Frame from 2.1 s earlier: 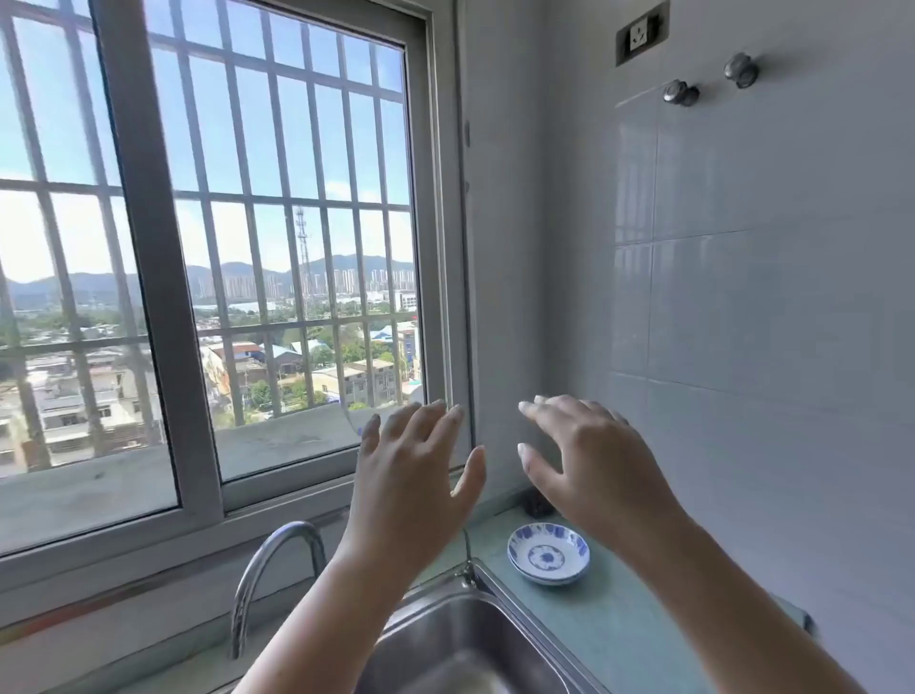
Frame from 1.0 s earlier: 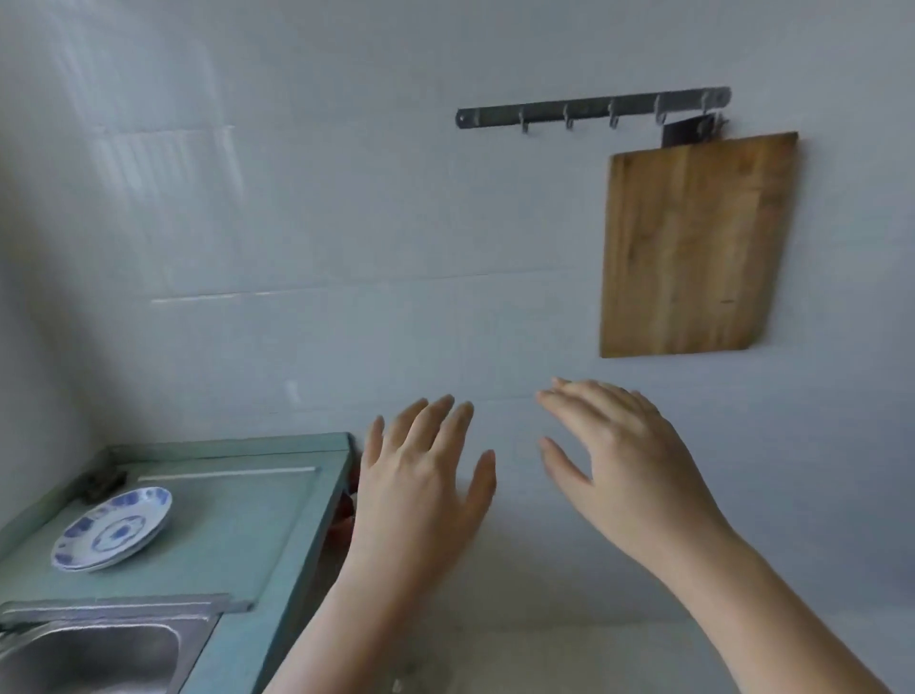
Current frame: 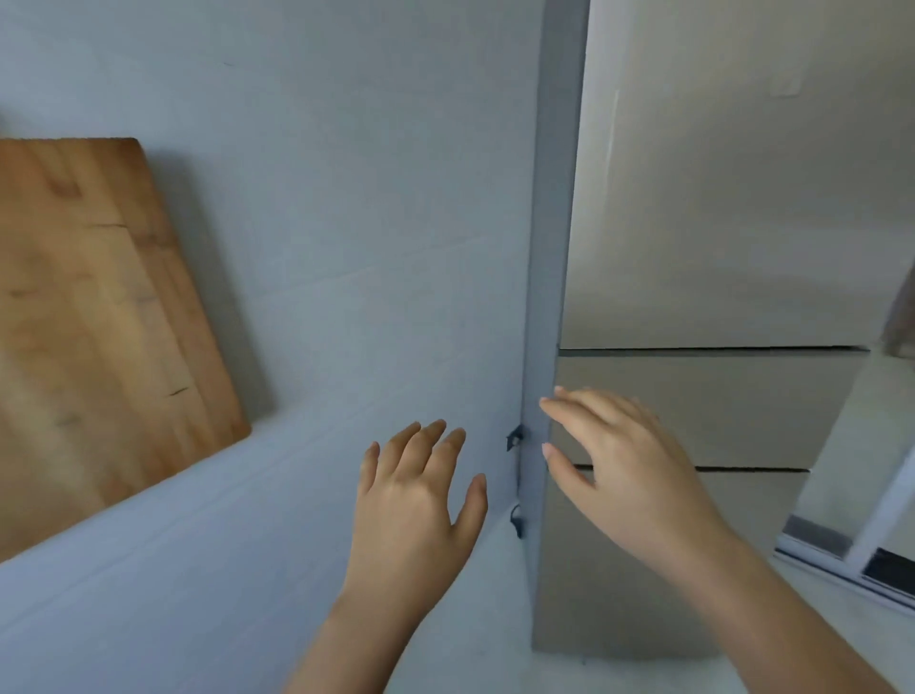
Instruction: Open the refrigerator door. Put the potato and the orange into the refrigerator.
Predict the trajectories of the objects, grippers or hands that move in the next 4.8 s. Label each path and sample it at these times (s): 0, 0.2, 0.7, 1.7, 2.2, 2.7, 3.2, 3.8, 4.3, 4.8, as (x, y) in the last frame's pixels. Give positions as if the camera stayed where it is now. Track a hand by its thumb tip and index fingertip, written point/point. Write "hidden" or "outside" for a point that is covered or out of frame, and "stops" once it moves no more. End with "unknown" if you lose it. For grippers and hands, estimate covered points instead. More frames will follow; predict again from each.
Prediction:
beige upper refrigerator door: (743, 175) (743, 175) (743, 175) (682, 188) (680, 201) (682, 224) (767, 221) (903, 242) outside outside
left hand: (475, 478)/(456, 447) (464, 395)/(457, 377) (525, 335)/(526, 314) (574, 286)/(569, 265) (582, 297)/(576, 271) (621, 343)/(622, 304) (621, 355)/(640, 335) (712, 370)/(728, 353) outside outside
right hand: (552, 441)/(549, 413) (532, 372)/(535, 351) (566, 323)/(572, 309) (587, 287)/(591, 278) (597, 305)/(603, 292) (619, 333)/(631, 317) (646, 345)/(662, 331) (760, 347)/(796, 327) outside outside

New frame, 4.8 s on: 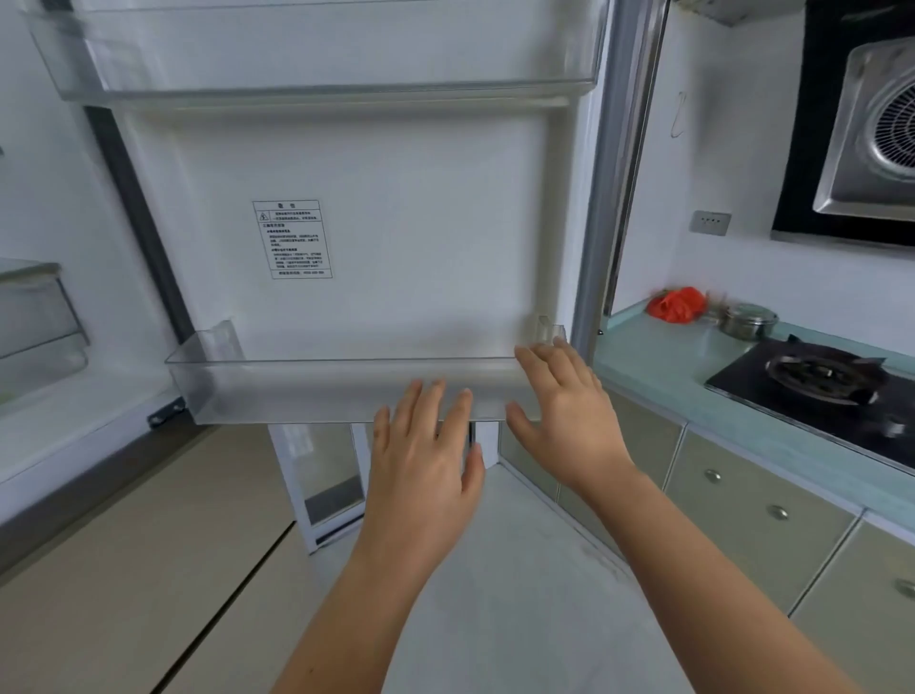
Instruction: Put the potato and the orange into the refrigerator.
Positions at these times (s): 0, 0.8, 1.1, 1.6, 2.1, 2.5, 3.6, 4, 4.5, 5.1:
beige upper refrigerator door: (379, 215) (376, 189) (397, 207) (464, 511) stops
left hand: (472, 444)/(458, 406) (482, 320)/(478, 301) (507, 320)/(505, 300) (637, 338)/(643, 321) outside unknown
right hand: (511, 407)/(523, 356) (504, 304)/(508, 288) (508, 309)/(511, 282) (667, 339)/(676, 320) outside unknown

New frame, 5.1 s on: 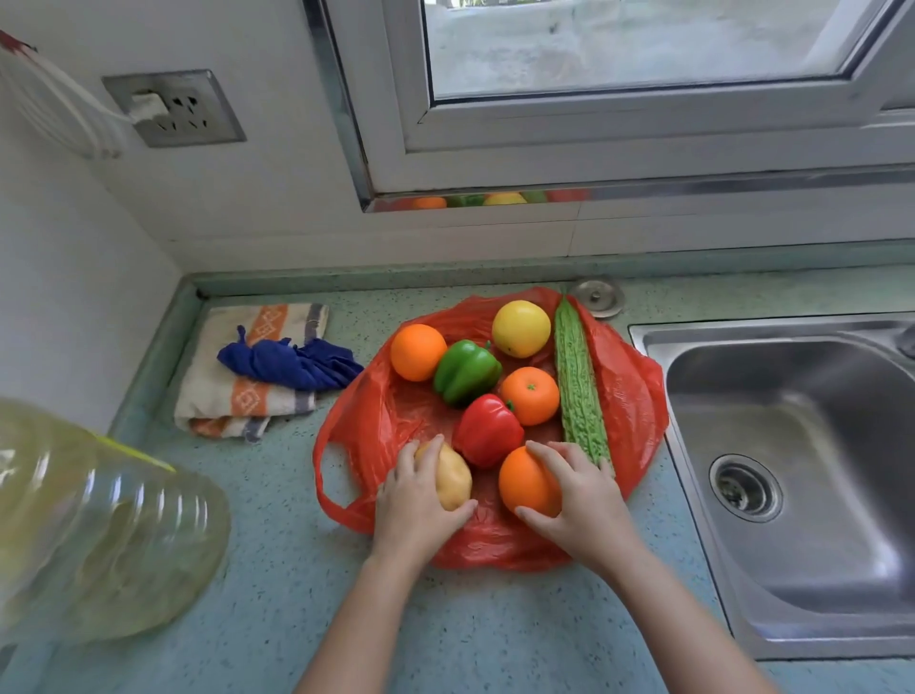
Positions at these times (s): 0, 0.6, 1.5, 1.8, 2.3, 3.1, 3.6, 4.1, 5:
yellow potato: (448, 477) (554, 469) hidden hidden hidden hidden hidden hidden hidden
round orange: (530, 482) (673, 471) hidden hidden hidden hidden hidden hidden hidden
left hand: (479, 494)/(437, 425) (611, 542)/(564, 396) unknown
right hand: (513, 506)/(525, 434) (635, 508)/(698, 418) unknown

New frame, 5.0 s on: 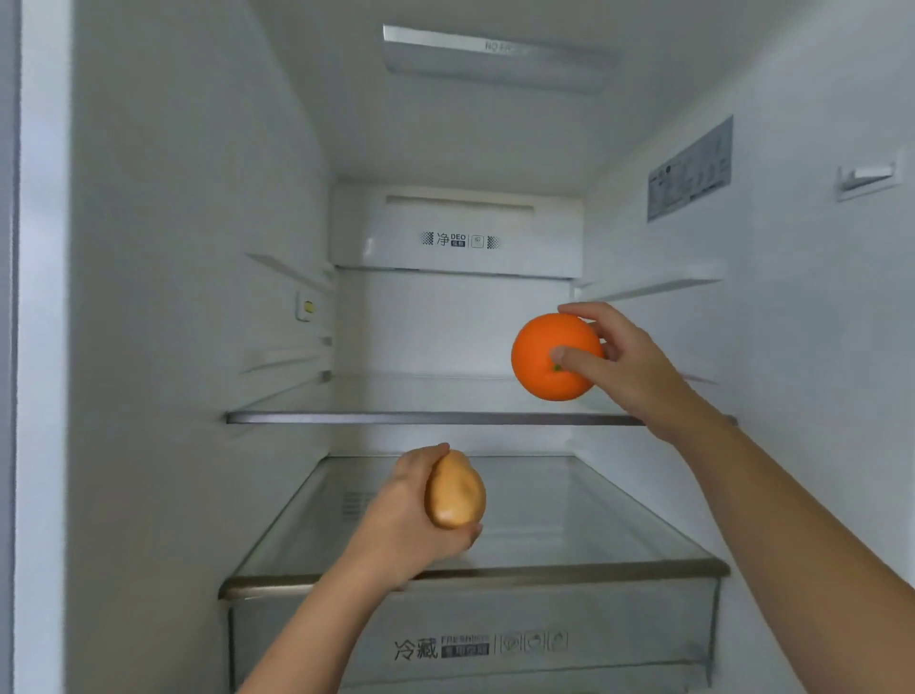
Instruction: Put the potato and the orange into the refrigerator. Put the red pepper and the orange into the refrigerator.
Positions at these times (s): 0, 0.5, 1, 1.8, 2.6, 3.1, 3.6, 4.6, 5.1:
round orange: (556, 356) (544, 359) (544, 360) (537, 381) hidden hidden hidden hidden hidden
left hand: (483, 526)/(454, 436) (459, 533)/(461, 458) (463, 531)/(459, 453) (397, 567)/(389, 503) unknown
right hand: (551, 346)/(559, 303) (540, 346)/(538, 320) (539, 348)/(539, 317) (448, 473)/(446, 432) outside unknown

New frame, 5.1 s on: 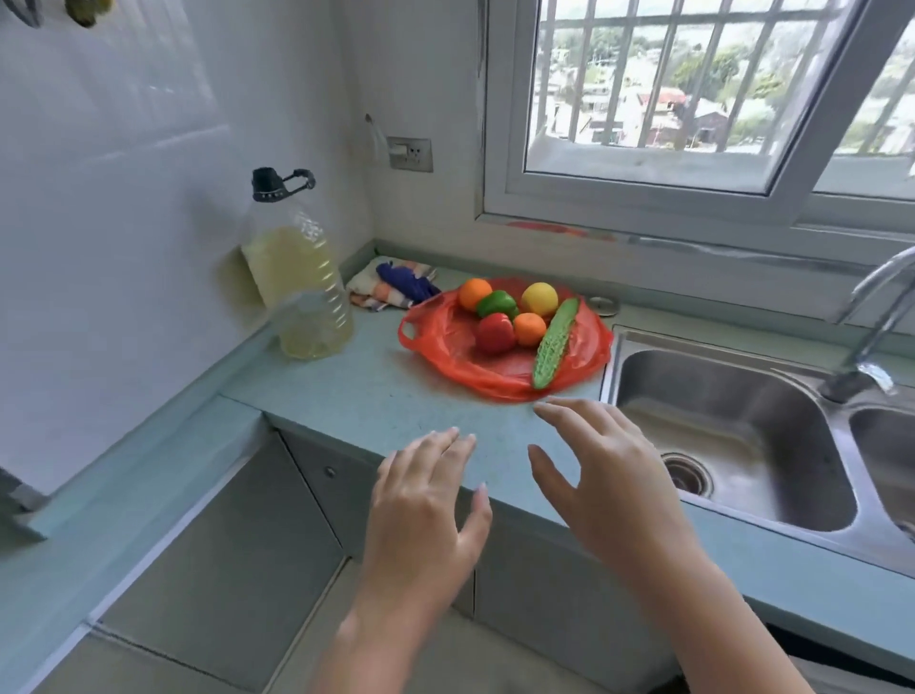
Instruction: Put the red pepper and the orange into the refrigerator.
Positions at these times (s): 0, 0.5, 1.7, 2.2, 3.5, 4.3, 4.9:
red bell pepper: (495, 333) (495, 333) (497, 332) (488, 304) (628, 351) hidden hidden
slightly flattened orange: (529, 329) (529, 329) (522, 329) (531, 293) (709, 380) hidden hidden
left hand: (484, 486)/(476, 439) (503, 321)/(500, 306) (509, 335)/(493, 306) (504, 309)/(480, 278) (611, 370)/(651, 317) unknown
right hand: (534, 446)/(538, 412) (530, 320)/(537, 307) (515, 338)/(512, 310) (517, 299)/(527, 272) (660, 356)/(751, 347) unknown

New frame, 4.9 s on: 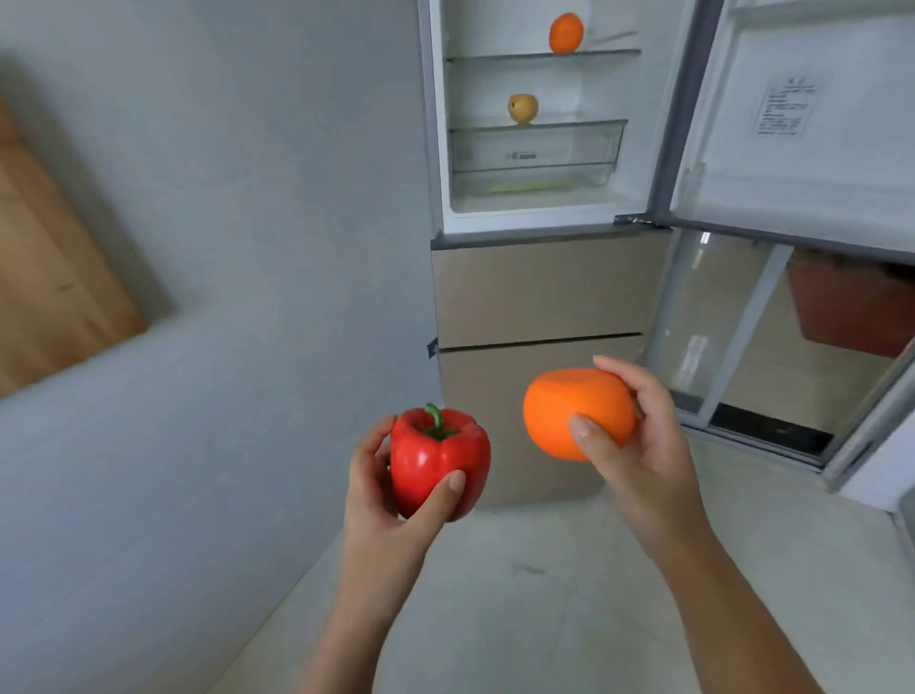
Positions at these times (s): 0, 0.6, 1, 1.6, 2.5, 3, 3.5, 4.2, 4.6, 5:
red bell pepper: (439, 462) (566, 251) (571, 186) (523, 122) (503, 99) stops
slightly flattened orange: (579, 414) (636, 224) (623, 166) (572, 87) (593, 30) (585, 35) stops
left hand: (462, 490)/(407, 414) (583, 259)/(552, 228) (584, 190)/(557, 169) (533, 124)/(512, 108) (514, 102)/(496, 79) (514, 102)/(494, 82) (513, 102)/(489, 83) (504, 114)/(478, 84) (508, 118)/(491, 88) (490, 126)/(478, 111)
right hand: (577, 429)/(594, 362) (635, 235)/(653, 207) (619, 178)/(632, 155) (575, 101)/(586, 76) (588, 35)/(602, 8) (585, 41)/(590, 19) (584, 45)/(591, 17) (583, 40)/(594, 8) (545, 70)/(548, 50) (505, 120)/(497, 110)

